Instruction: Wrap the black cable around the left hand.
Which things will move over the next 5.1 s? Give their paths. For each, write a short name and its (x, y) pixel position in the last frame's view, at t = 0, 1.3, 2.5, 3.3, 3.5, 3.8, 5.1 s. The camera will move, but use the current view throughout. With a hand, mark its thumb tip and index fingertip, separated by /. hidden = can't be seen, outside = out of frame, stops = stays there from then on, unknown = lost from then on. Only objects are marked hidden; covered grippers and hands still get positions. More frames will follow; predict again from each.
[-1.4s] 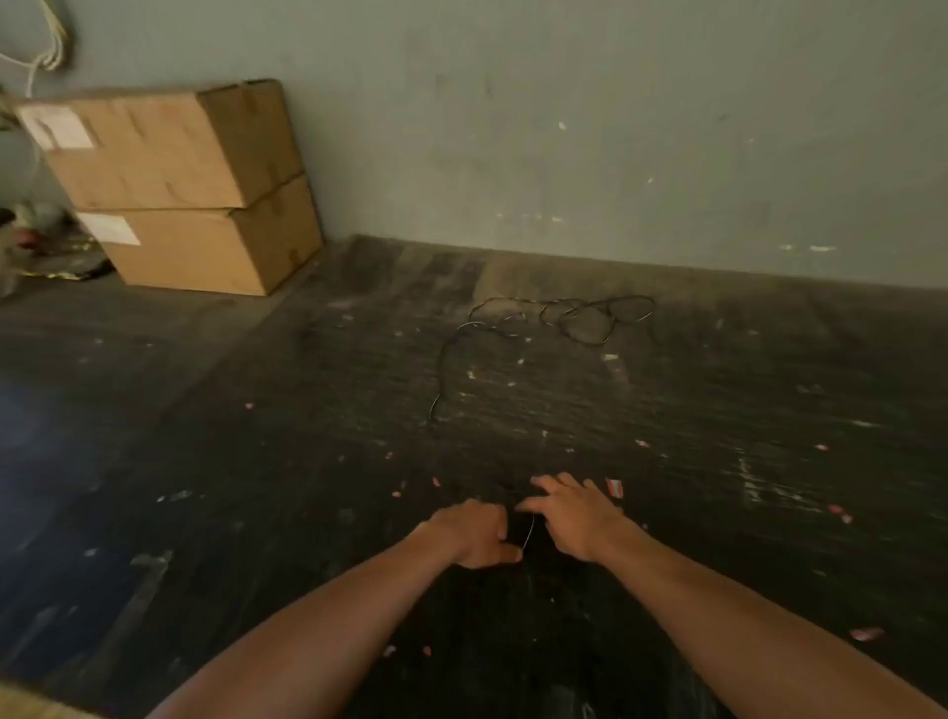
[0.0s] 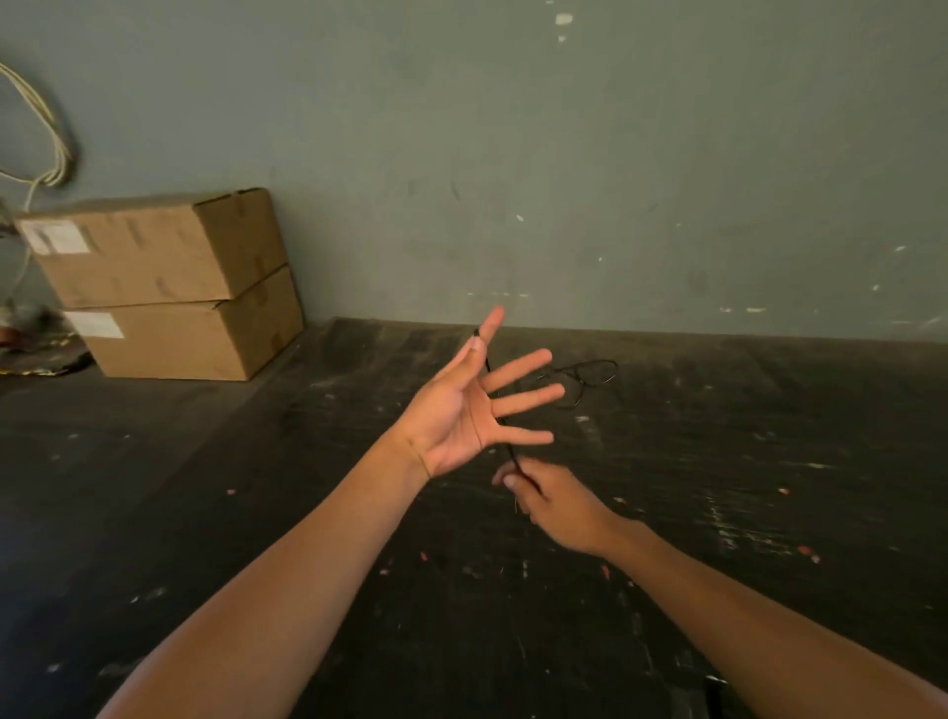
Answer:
black cable: (511, 437) (525, 436) (499, 430) (502, 388) (496, 366) (482, 368) (505, 433)
left hand: (493, 344)/(514, 317) (540, 401)/(583, 381) (511, 394)/(539, 384) (514, 343)/(556, 315) (504, 320)/(542, 291) (485, 319)/(508, 291) (528, 401)/(565, 381)
right hand: (508, 479)/(494, 485) (564, 369)/(557, 381) (510, 385)/(520, 377) (548, 397)/(538, 413) (507, 443)/(499, 471) (484, 472)/(477, 494) (547, 351)/(549, 347)

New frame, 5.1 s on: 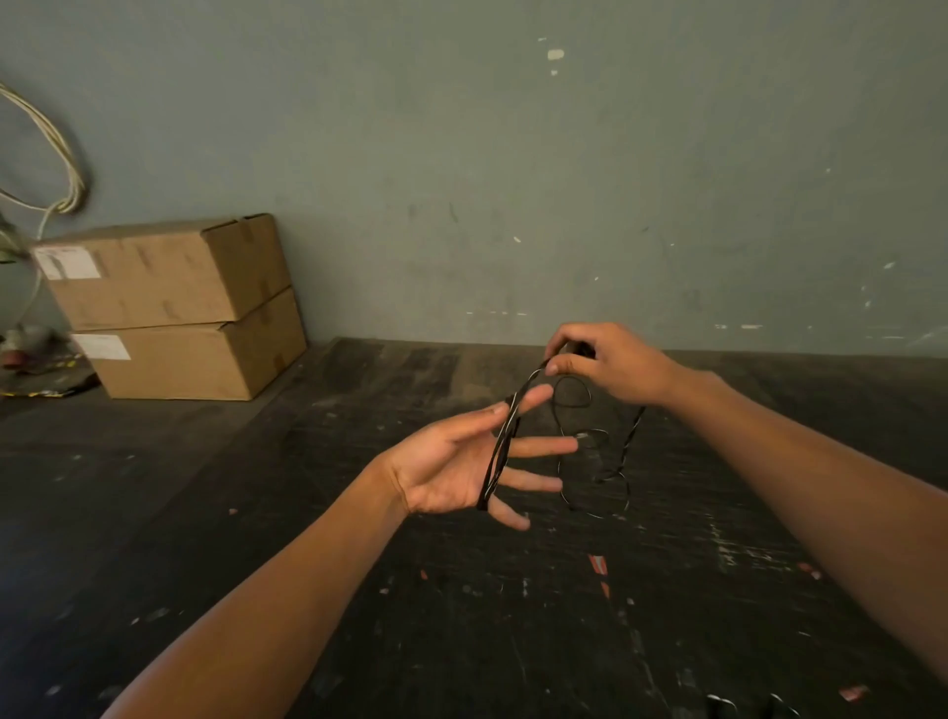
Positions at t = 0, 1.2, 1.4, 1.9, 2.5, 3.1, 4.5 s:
black cable: (501, 449) (459, 371) (445, 398) (474, 446) (468, 418) (463, 405) (469, 410)
left hand: (521, 418)/(558, 399) (457, 327)/(479, 303) (443, 356)/(465, 337) (483, 412)/(510, 400) (482, 382)/(523, 357) (466, 366)/(491, 343) (484, 374)/(528, 351)
right hand: (541, 370)/(543, 366) (476, 516)/(478, 506) (512, 464)/(512, 464) (512, 334)/(516, 357) (518, 418)/(511, 437) (460, 521)/(454, 533) (521, 424)/(504, 429)

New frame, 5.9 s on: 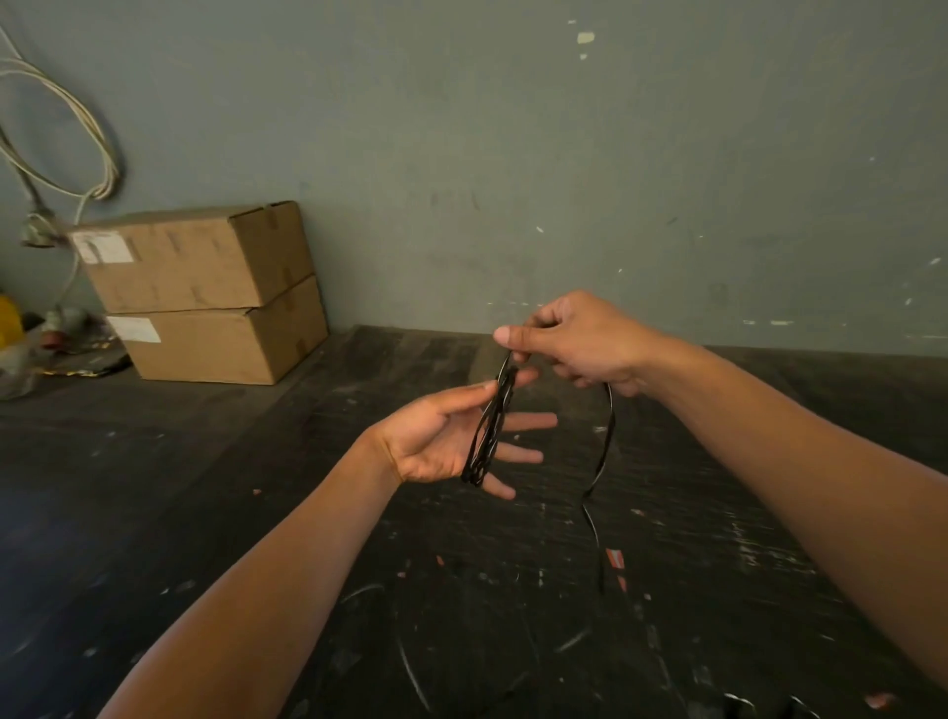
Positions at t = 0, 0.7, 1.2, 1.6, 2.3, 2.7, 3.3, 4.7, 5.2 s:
black cable: (489, 427) (477, 375) (466, 377) (467, 396) (478, 445) (488, 437) (453, 368) (492, 407) (487, 390)
left hand: (508, 395)/(541, 379) (493, 343)/(534, 316) (466, 338)/(496, 317) (472, 360)/(502, 341) (495, 415)/(527, 399) (508, 411)/(562, 389) (463, 332)/(499, 305) (506, 380)/(549, 349) (489, 354)/(518, 333)
right hand: (491, 330)/(511, 355) (502, 441)/(500, 464) (451, 484)/(452, 511) (475, 407)/(474, 433) (534, 266)/(537, 297) (536, 310)/(538, 336) (441, 521)/(439, 552) (537, 403)/(529, 421) (478, 504)/(473, 531)

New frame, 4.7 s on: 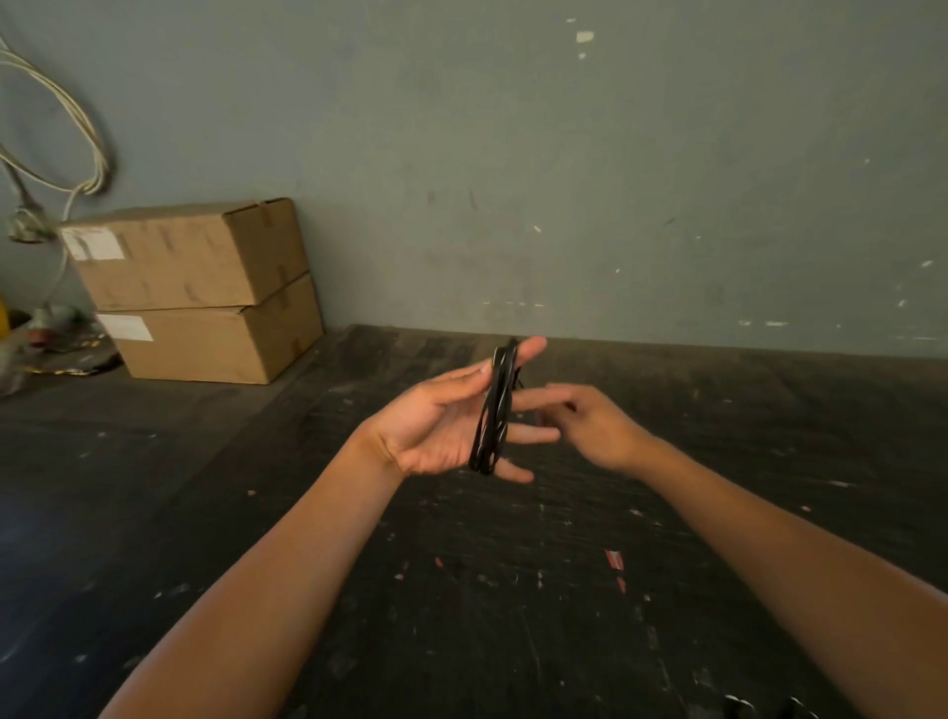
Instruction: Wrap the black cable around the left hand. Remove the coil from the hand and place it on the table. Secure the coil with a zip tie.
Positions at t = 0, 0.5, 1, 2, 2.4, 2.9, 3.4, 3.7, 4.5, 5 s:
black cable: (495, 409) (489, 391) (464, 412) (507, 478) (515, 462) (515, 468) (566, 527) (585, 578) (595, 691) (598, 703)
black tie strap with metal buckle: (738, 709) (738, 709) (738, 709) (738, 709) (738, 709) (738, 709) (738, 709) (737, 707) (737, 705) (683, 660)
left hand: (512, 382)/(553, 351) (492, 356)/(521, 333) (464, 374)/(487, 357) (528, 446)/(567, 441) (513, 423)/(538, 445) (493, 425)/(506, 449) (539, 486)/(544, 481) (556, 532)/(570, 528) (580, 617)/(590, 617) (590, 617)/(595, 624)
right hand: (539, 404)/(531, 423) (480, 507)/(474, 534) (484, 499)/(472, 524) (543, 418)/(539, 413) (536, 403)/(536, 396) (534, 440)/(525, 405) (564, 486)/(552, 468) (585, 536)/(574, 520) (724, 699)/(730, 693) (684, 671)/(675, 635)

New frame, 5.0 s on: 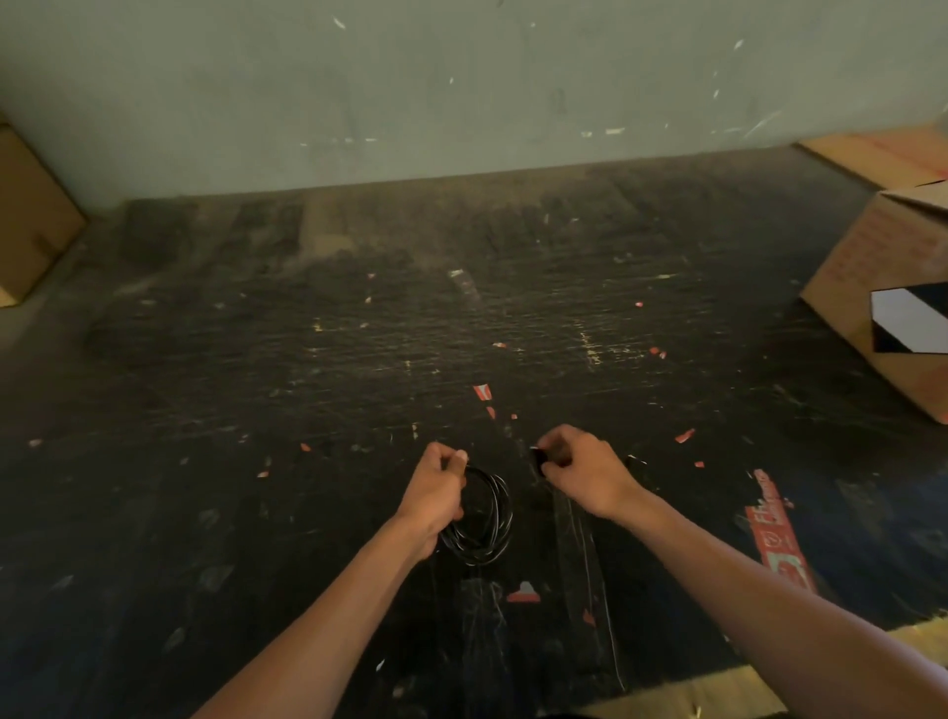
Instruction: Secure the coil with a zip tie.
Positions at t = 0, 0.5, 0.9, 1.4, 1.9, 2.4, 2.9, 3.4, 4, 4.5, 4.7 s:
black cable: (477, 516) (468, 505) (466, 511) (441, 483) (432, 459) (439, 438) (448, 446) (446, 453) (460, 472) stops
black tie strap with metal buckle: (538, 461) (468, 456) (473, 461) (438, 441) (435, 444) (436, 466) (437, 429) (433, 429) (452, 431) stops
left hand: (460, 450)/(467, 454) (461, 434)/(462, 454) (462, 438)/(468, 452) (416, 419)/(424, 432) (414, 409)/(421, 420) (408, 402)/(411, 405) (428, 421)/(433, 427) (426, 421)/(436, 431) (448, 433)/(452, 441) (452, 434)/(455, 448) (449, 426)/(451, 441)
right hand: (545, 466)/(537, 440) (474, 456)/(469, 436) (483, 451)/(476, 449) (466, 411)/(463, 418) (445, 446)/(444, 450) (437, 476)/(432, 476) (435, 449)/(432, 455) (443, 454)/(434, 451) (467, 424)/(461, 412) (472, 428)/(453, 426) (467, 436)/(459, 425)

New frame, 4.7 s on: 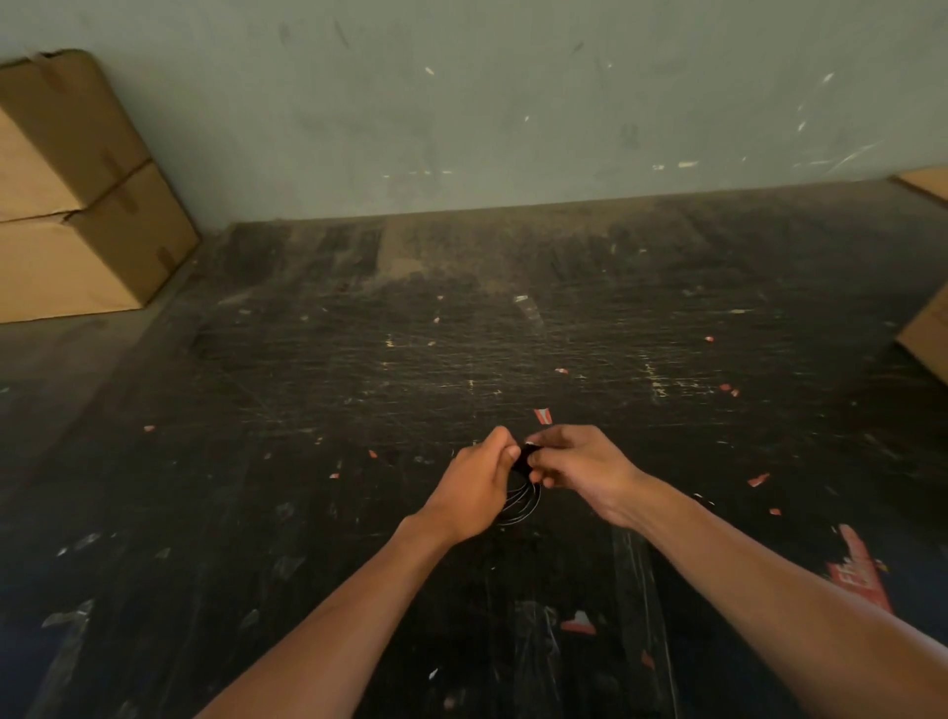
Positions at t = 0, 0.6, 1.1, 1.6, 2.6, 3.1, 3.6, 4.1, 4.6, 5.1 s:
black cable: (517, 492) (520, 469) (545, 454) (553, 458) (539, 475) (525, 482) (513, 479) (513, 467) (508, 445) (519, 463)
black tie strap with metal buckle: (527, 455) (550, 423) (591, 429) (603, 466) (553, 520) (535, 516) (530, 520) (522, 503) (517, 421) hidden
black tie strap with metal buckle: (701, 508) (701, 508) hidden hidden (570, 432) (533, 447) (522, 439) (523, 449) (527, 480) (523, 469)
left hand: (515, 446)/(517, 461) (516, 454)/(511, 434) (528, 468)/(533, 468) (518, 448)/(526, 434) (522, 430)/(543, 435) (518, 429)/(529, 450) (499, 430)/(513, 449) (506, 425)/(515, 445) (499, 433)/(490, 409) (507, 444)/(517, 428)
right hand: (532, 458)/(524, 446) (548, 423)/(552, 421) (589, 435)/(588, 427) (609, 476)/(608, 469) (570, 443)/(563, 417) (532, 443)/(526, 433) (534, 440)/(528, 435) (522, 463)/(527, 459) (522, 488)/(518, 491) (512, 466)/(503, 466)

